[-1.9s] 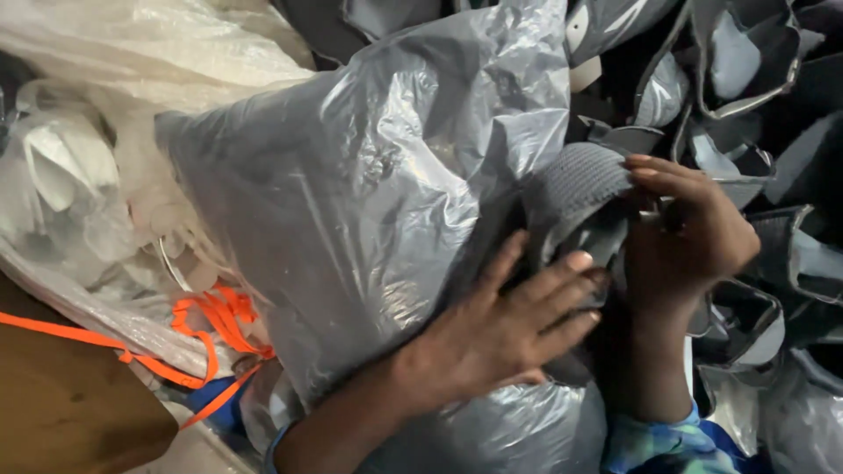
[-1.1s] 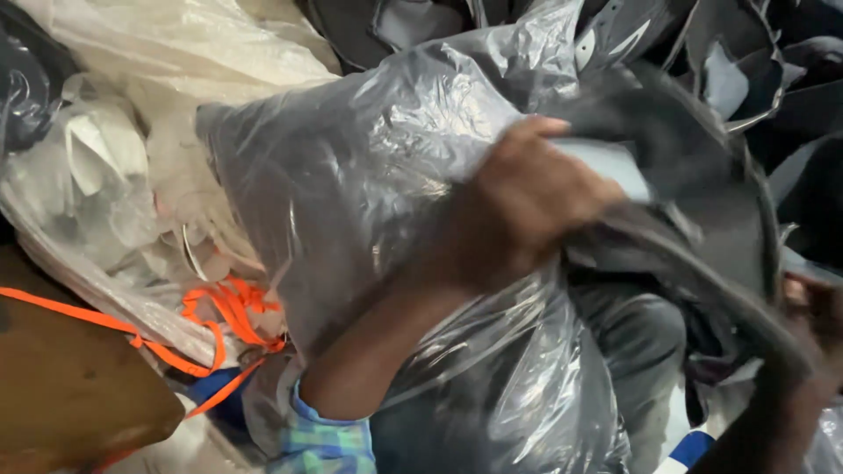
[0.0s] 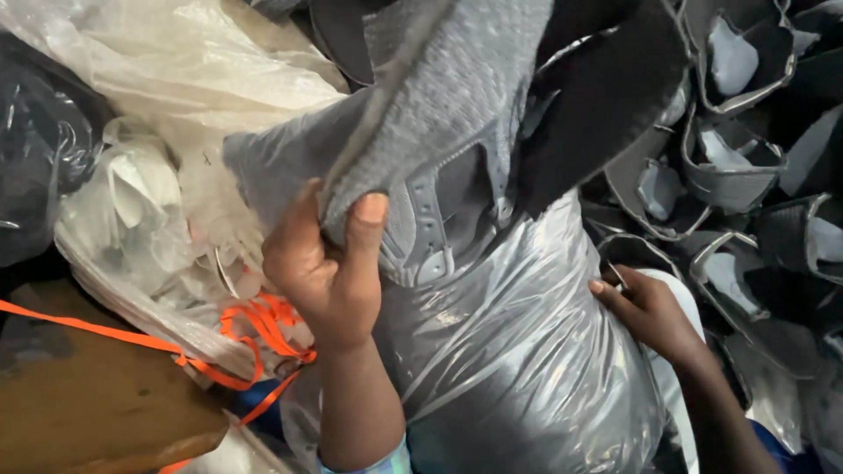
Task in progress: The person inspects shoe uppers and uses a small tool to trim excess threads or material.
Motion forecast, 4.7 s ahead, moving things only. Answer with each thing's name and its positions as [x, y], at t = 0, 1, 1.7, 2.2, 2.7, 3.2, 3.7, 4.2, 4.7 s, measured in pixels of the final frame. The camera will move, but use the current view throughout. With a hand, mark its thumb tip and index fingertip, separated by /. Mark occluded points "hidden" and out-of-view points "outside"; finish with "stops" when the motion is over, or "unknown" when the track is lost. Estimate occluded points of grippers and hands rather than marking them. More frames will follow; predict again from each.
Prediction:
grey knit shoe upper: [441, 138] [417, 121] [383, 201] [425, 250] [415, 274] [397, 329] [435, 283] [455, 366] [295, 366]
grey knit shoe upper: [599, 92] [596, 56] [605, 136] [611, 193] [624, 168] [634, 172] [657, 169] [667, 191] [684, 147]
small metal thread snips: [616, 278] [575, 280] hidden hidden [527, 246] hidden hidden hidden hidden
left hand: [372, 198]/[360, 204] [252, 87]/[268, 56] [298, 206]/[297, 190] [346, 266]/[333, 248] [339, 281]/[319, 259] [301, 351]/[288, 317] [324, 287]/[311, 251] [330, 343]/[334, 313] [294, 311]/[317, 298]
right hand: [594, 285]/[599, 293] [573, 265]/[573, 257] unknown

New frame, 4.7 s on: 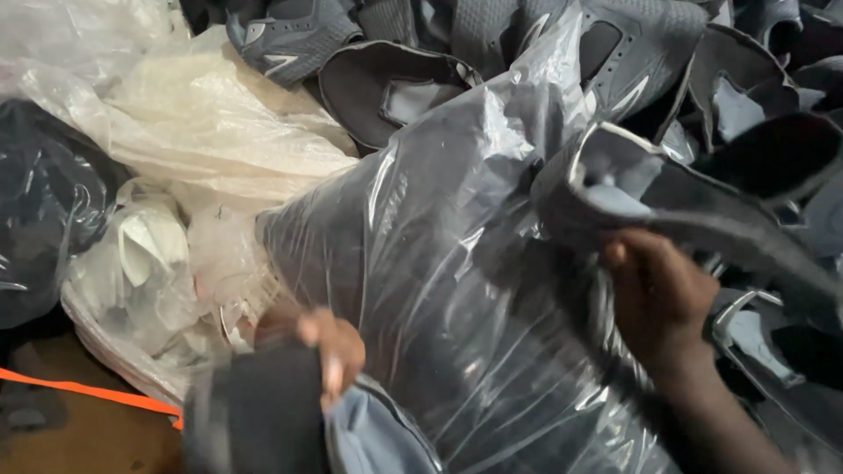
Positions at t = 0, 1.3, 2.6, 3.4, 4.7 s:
grey knit shoe upper: [303, 421] [456, 220] [472, 249] [474, 217] [488, 237]
small metal thread snips: hidden [563, 256] [589, 262] [578, 296] [507, 285]
left hand: [303, 362]/[327, 349] [390, 131]/[368, 92] [521, 290]/[519, 277] [533, 267]/[525, 250] [475, 283]/[467, 285]
right hand: [612, 255]/[614, 240] [533, 269]/[556, 184] [577, 284]/[592, 240] [562, 320]/[559, 270] [525, 309]/[510, 270]

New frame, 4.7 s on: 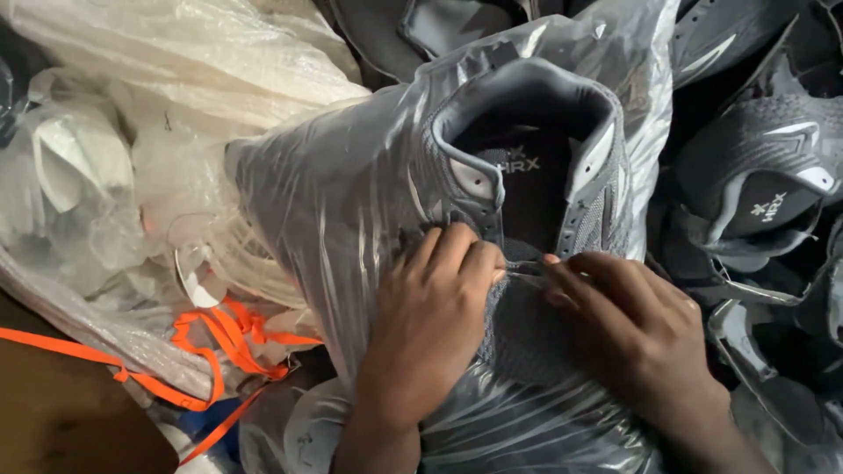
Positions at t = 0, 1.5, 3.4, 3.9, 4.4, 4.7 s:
grey knit shoe upper: [529, 211] [587, 222] hidden hidden hidden hidden
grey knit shoe upper: hidden hidden hidden hidden [661, 158] [715, 191]
stuffed grey plastic bag: [441, 257] [441, 257] [457, 259] [435, 279] [503, 354] [507, 351]
small metal thread snips: [540, 273] hidden hidden hidden [750, 190] [722, 189]
left hand: [504, 270]/[491, 268] [592, 374]/[557, 242] [262, 131]/[248, 138] [135, 269]/[148, 290] unknown
right hand: [557, 304]/[551, 257] [628, 302]/[640, 261] unknown

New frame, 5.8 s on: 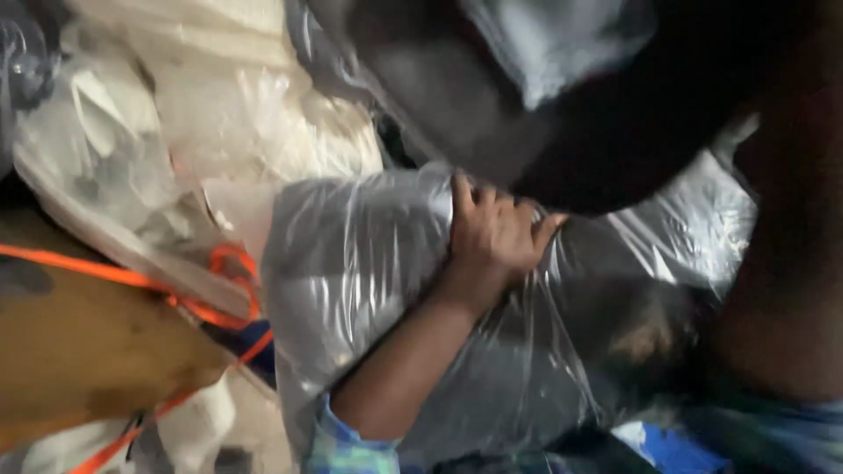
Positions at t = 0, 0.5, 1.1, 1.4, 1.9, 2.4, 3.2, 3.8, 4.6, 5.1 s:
grey knit shoe upper: [553, 86] [600, 105] [492, 264] [496, 271] [493, 285] [479, 297] [460, 288] [461, 288] [453, 289] [486, 290]
stuffed grey plastic bag: [494, 309] [525, 330] [502, 314] stops
small metal thread snips: [720, 128] [709, 103] [564, 201] [556, 221] [574, 249] [544, 313] [514, 328] [520, 331] [561, 261] [618, 256]
left hand: [561, 224]/[532, 178] [585, 250]/[556, 197] [372, 203]/[385, 139] [431, 198]/[399, 154] [542, 362]/[533, 311] [509, 277]/[499, 270] [464, 354]/[464, 342] [462, 336]/[464, 335] [391, 293]/[352, 268] [422, 254]/[416, 196]
right hand: [659, 63]/[658, 70] [675, 97]/[678, 118] [545, 219]/[549, 225] [548, 245]/[558, 209] [569, 274]/[556, 232] [563, 334]/[547, 297] [537, 349]/[525, 302] [553, 362]/[532, 313] [555, 302]/[552, 268] [600, 277]/[583, 232]

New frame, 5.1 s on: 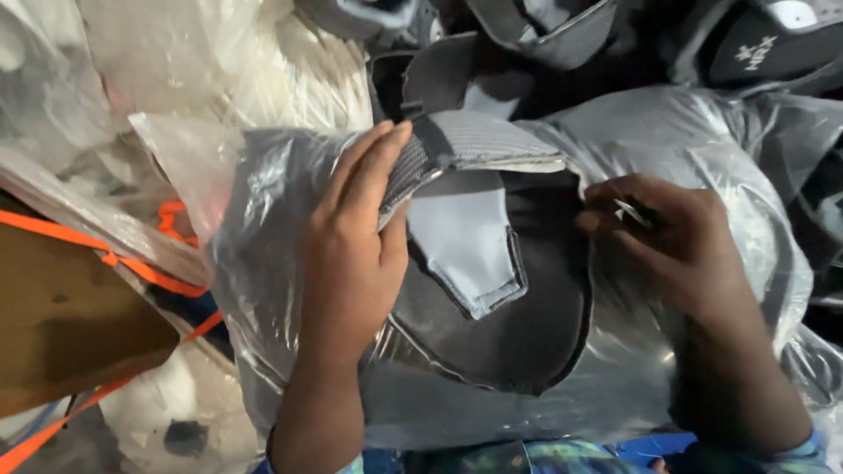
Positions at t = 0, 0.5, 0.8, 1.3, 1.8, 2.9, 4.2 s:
grey knit shoe upper: [485, 250] [453, 264] [449, 264] [446, 265] [449, 255] [449, 258] [603, 114]
small metal thread snips: [632, 213] [586, 220] [582, 236] [563, 231] [571, 216] [573, 216] [780, 124]
left hand: [405, 201]/[403, 125] [519, 235]/[537, 183] [536, 240]/[543, 197] [533, 228]/[527, 217] [512, 213]/[511, 202] [129, 184]/[122, 190] [445, 198]/[434, 174]
right hand: [608, 237]/[595, 183] [596, 251]/[577, 216] [592, 259]/[567, 219] [565, 256]/[559, 199] [572, 235]/[578, 215] [561, 241]/[552, 193] [771, 154]/[711, 125]

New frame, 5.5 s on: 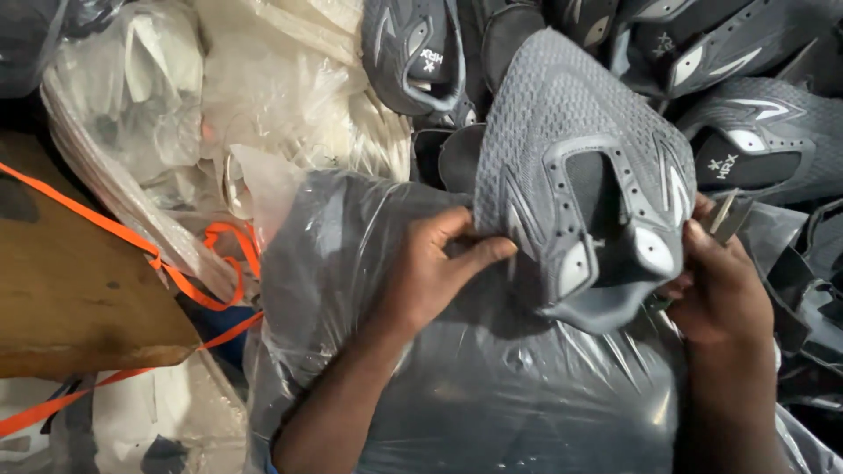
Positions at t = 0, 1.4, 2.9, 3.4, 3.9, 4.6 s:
grey knit shoe upper: [584, 184] [505, 160] [455, 171] [507, 156] [461, 149] [506, 159]
small metal thread snips: [718, 226] [594, 193] [617, 145] [667, 145] [601, 179] [640, 156]
left hand: [510, 252]/[500, 243] [517, 221]/[499, 209] [394, 209]/[416, 196] [396, 183]/[397, 173] [351, 172]/[374, 154] [392, 172]/[423, 158]
right hand: [702, 229]/[680, 206] [594, 216]/[586, 165] [595, 173]/[599, 97] [614, 156]/[602, 131] [573, 193]/[559, 161] [623, 139]/[606, 156]

